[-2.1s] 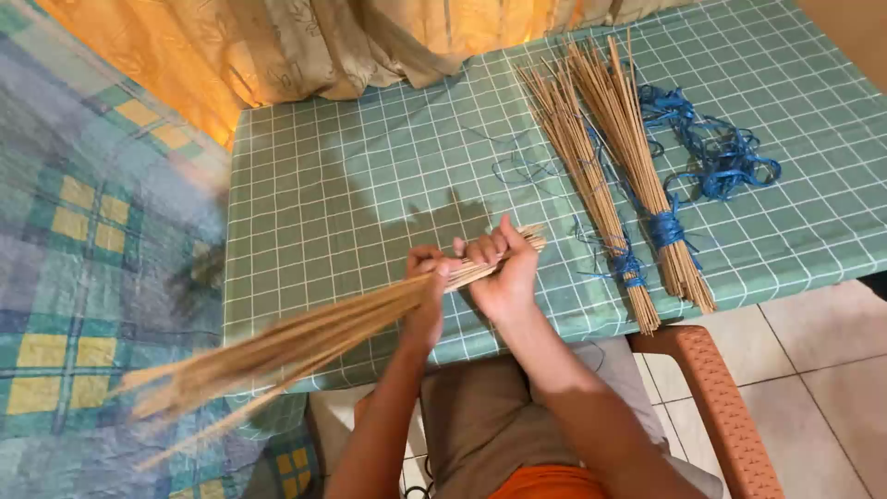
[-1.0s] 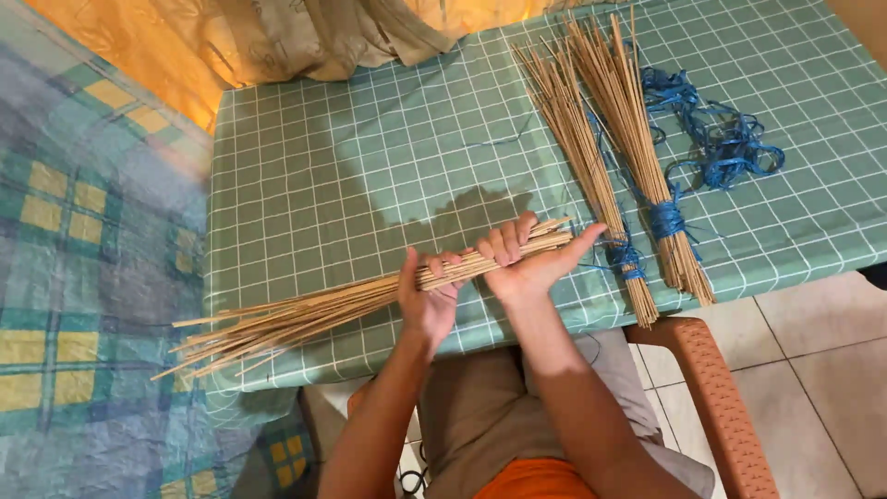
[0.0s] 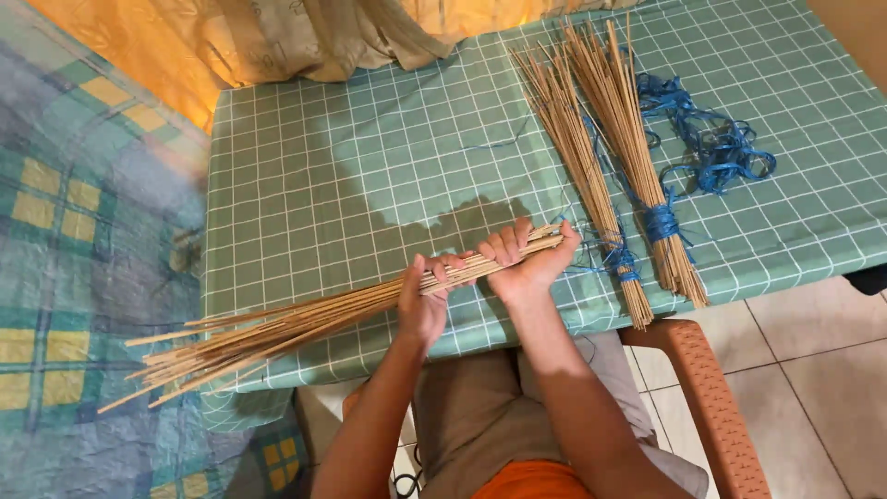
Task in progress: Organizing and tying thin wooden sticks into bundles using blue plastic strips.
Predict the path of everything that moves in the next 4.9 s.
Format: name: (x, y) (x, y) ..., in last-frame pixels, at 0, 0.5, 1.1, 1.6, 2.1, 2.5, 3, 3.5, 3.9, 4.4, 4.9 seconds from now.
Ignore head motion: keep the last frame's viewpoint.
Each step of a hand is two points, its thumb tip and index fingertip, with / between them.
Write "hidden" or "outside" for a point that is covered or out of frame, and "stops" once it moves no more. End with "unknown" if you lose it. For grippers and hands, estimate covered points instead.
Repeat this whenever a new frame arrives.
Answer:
bundle of thin wooden sticks: (358, 304) (355, 304) (354, 299) (348, 304) (379, 293) (388, 272) (357, 292) (333, 310) (320, 343) (316, 315) (323, 314)
blue plastic strip: hidden hidden hidden hidden hidden hidden (729, 133) (747, 37) (587, 117) (484, 185) (456, 267)
left hand: (414, 257)/(442, 281) (411, 255)/(441, 280) (432, 256)/(438, 228) (440, 262)/(452, 252) (446, 259)/(474, 239) (450, 239)/(464, 230) (411, 267)/(424, 264) (408, 276)/(424, 271) (410, 288)/(428, 281) (429, 279)/(442, 245) (439, 286)/(442, 250)
right hand: (567, 221)/(531, 247) (562, 224)/(530, 249) (568, 226)/(535, 249) (568, 226)/(537, 248) (603, 227)/(561, 252) (606, 161)/(550, 178) (740, 176)/(708, 167) outside (626, 33)/(626, 52) (482, 132)/(487, 139) (454, 236)/(432, 253)

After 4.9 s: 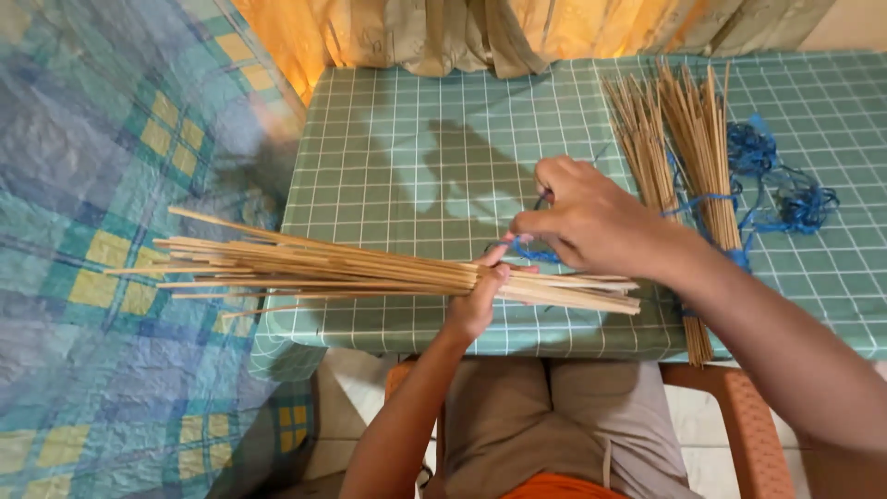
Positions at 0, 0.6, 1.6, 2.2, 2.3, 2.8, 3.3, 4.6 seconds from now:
bundle of thin wooden sticks: (395, 273) (422, 264) (450, 283) (400, 271) (403, 271) (425, 281) (381, 276) (387, 227)
blue plastic strip: (534, 252) (497, 269) (555, 220) (615, 195) (597, 194) (503, 237) (515, 284) (540, 235)
left hand: (509, 269)/(515, 238) (506, 279)/(529, 270) (485, 266)/(512, 265) (431, 252)/(409, 208) (437, 253)/(442, 231) (472, 257)/(484, 263) (452, 241)/(460, 241) (486, 212)/(490, 211)
right hand: (544, 220)/(521, 231) (451, 209)/(424, 174) (586, 229)/(584, 225) (609, 240)/(609, 235) (590, 240)/(584, 232) (514, 268)/(509, 288) (555, 309)/(545, 309) (593, 185)/(570, 178)

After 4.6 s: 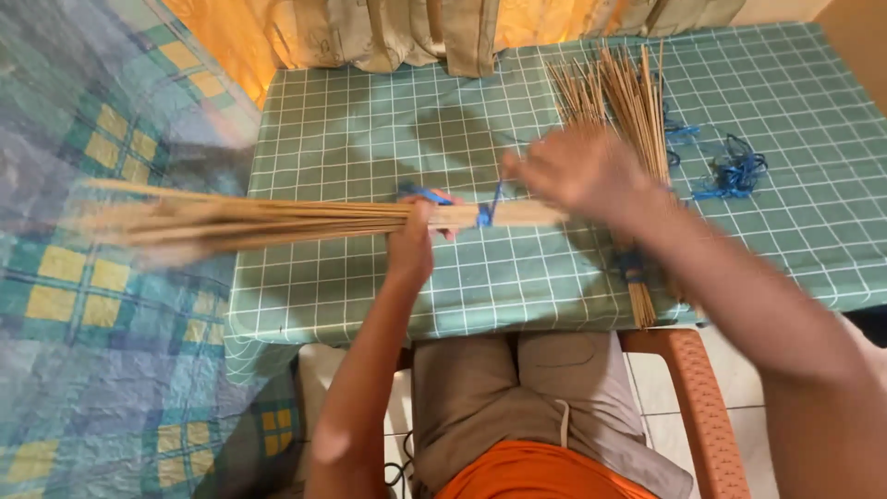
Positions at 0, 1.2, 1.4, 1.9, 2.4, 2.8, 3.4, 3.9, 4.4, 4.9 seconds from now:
bundle of thin wooden sticks: (340, 218) (315, 169) (357, 210) (282, 207) (308, 204) (324, 207) (333, 226) (367, 230) (341, 199) (301, 227)
blue plastic strip: (485, 213) (481, 217) (498, 273) (448, 187) (483, 209) (446, 189) (433, 256) (511, 275) (508, 266) (418, 166)
left hand: (436, 196)/(440, 195) (432, 187)/(437, 184) (433, 235)/(449, 241) (402, 178)/(411, 178) (436, 183)/(445, 191) (391, 175)/(409, 185) (371, 209)/(397, 216) (458, 242)/(465, 254) (467, 228)/(467, 230) (340, 173)/(351, 180)
right hand: (526, 160)/(503, 155) (547, 194)/(529, 201) (568, 121)/(539, 113) (532, 274)/(563, 284) (525, 306)/(532, 309) (512, 304)/(513, 301) (546, 220)/(556, 220) (611, 135)/(596, 142) (591, 232)/(573, 232) (564, 295)/(574, 302)

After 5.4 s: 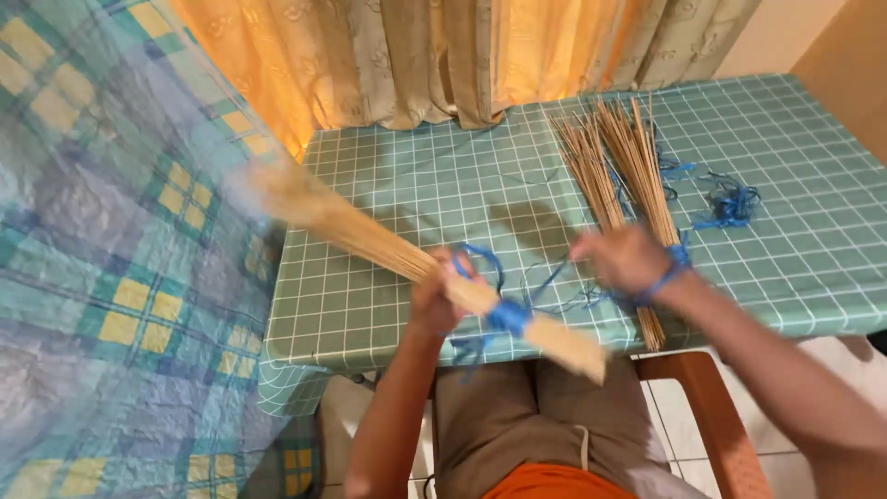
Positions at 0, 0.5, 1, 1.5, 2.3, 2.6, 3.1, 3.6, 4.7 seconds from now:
bundle of thin wooden sticks: (409, 261) (414, 250) (359, 245) (341, 275) (327, 262) (348, 267) (337, 289) (349, 274) (400, 261)
blue plastic strip: (509, 317) (514, 298) (533, 270) (508, 233) (517, 272) (517, 296) (510, 278) (502, 299) (510, 286)
left hand: (446, 266)/(452, 264) (462, 257)/(474, 255) (494, 245)/(492, 243) (456, 223)/(460, 228) (479, 250)/(483, 256) (443, 260)/(459, 274) (466, 264)/(458, 267) (472, 272)/(483, 253) (503, 308)/(498, 296)
right hand: (580, 235)/(579, 263) (633, 184)/(607, 183) (599, 258)/(588, 259) (534, 342)/(548, 352) (565, 279)/(573, 285) (545, 253)/(533, 244) (555, 240)/(553, 245) (511, 253)/(518, 258) (536, 247)/(534, 254)

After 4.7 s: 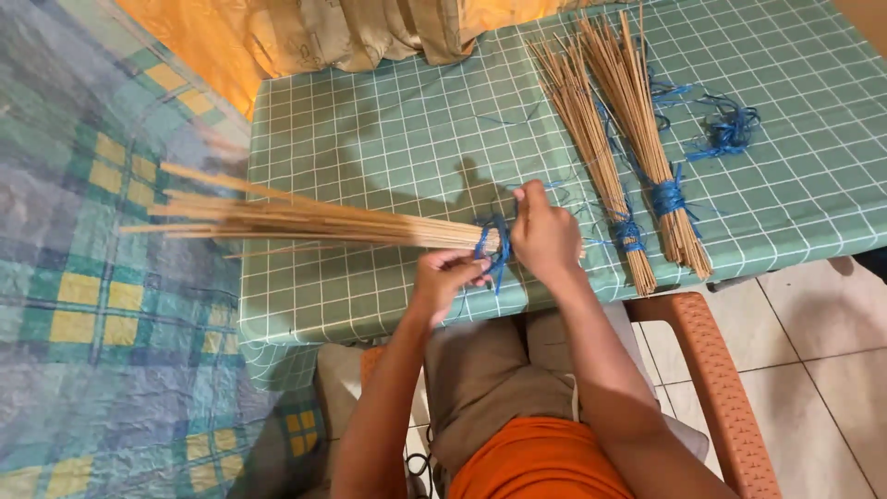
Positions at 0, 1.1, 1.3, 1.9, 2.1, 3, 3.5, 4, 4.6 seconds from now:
bundle of thin wooden sticks: (374, 227) (354, 197) (350, 190) (433, 116) (418, 133) (371, 192) (359, 227) (368, 250) (359, 258)
blue plastic strip: (496, 244) (510, 243) (505, 241) (560, 220) (550, 218) (512, 255) (487, 262) (507, 265) (501, 263)
left hand: (490, 268)/(484, 255) (450, 234)/(455, 240) (435, 225)/(443, 237) (444, 249)/(450, 249) (391, 222)/(402, 250) (475, 276)/(425, 214) (456, 248)/(471, 255) (493, 267)/(495, 290) (504, 278)/(493, 270)
right hand: (522, 200)/(521, 207) (546, 186)/(540, 198) (549, 184)/(539, 198) (628, 166)/(614, 181) (614, 169)/(602, 183) (552, 185)/(549, 197) (518, 198)/(523, 208) (521, 205)/(524, 218) (506, 209)/(513, 221)

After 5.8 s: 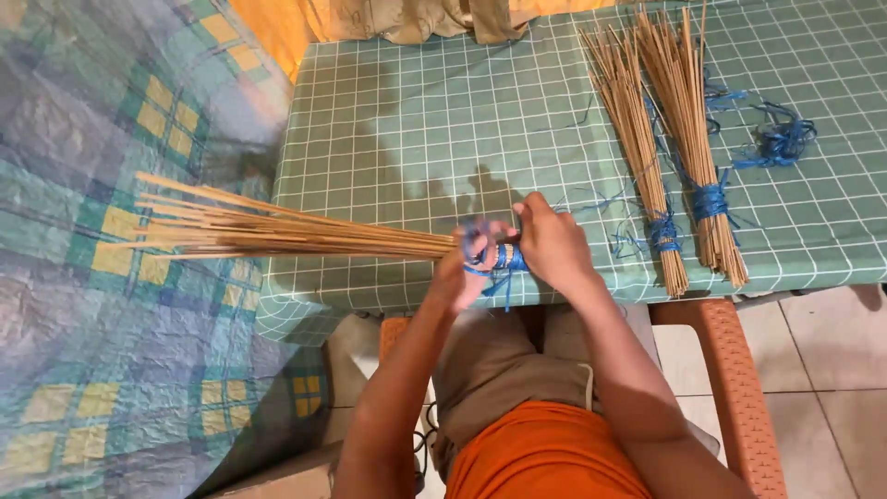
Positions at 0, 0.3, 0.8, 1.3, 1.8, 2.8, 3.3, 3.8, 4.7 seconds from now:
bundle of thin wooden sticks: (353, 238) (349, 241) (359, 230) (413, 145) (398, 167) (389, 219) (362, 265) (346, 248) (351, 256)
blue plastic strip: (506, 259) (507, 255) (514, 248) (567, 221) (582, 234) (531, 245) (507, 240) (511, 244) (506, 231)
left hand: (487, 239)/(490, 232) (474, 248)/(494, 233) (526, 275)/(507, 215) (505, 242)/(521, 234) (537, 273)/(543, 279) (502, 256)/(492, 190) (496, 235)/(499, 201) (506, 249)/(502, 202) (488, 238)/(481, 206)
right hand: (520, 208)/(523, 218) (524, 204)/(527, 213) (534, 200)/(536, 209) (607, 172)/(605, 183) (627, 173)/(620, 189) (556, 196)/(559, 204) (530, 200)/(517, 203) (499, 228)/(500, 226) (503, 207)/(510, 218)

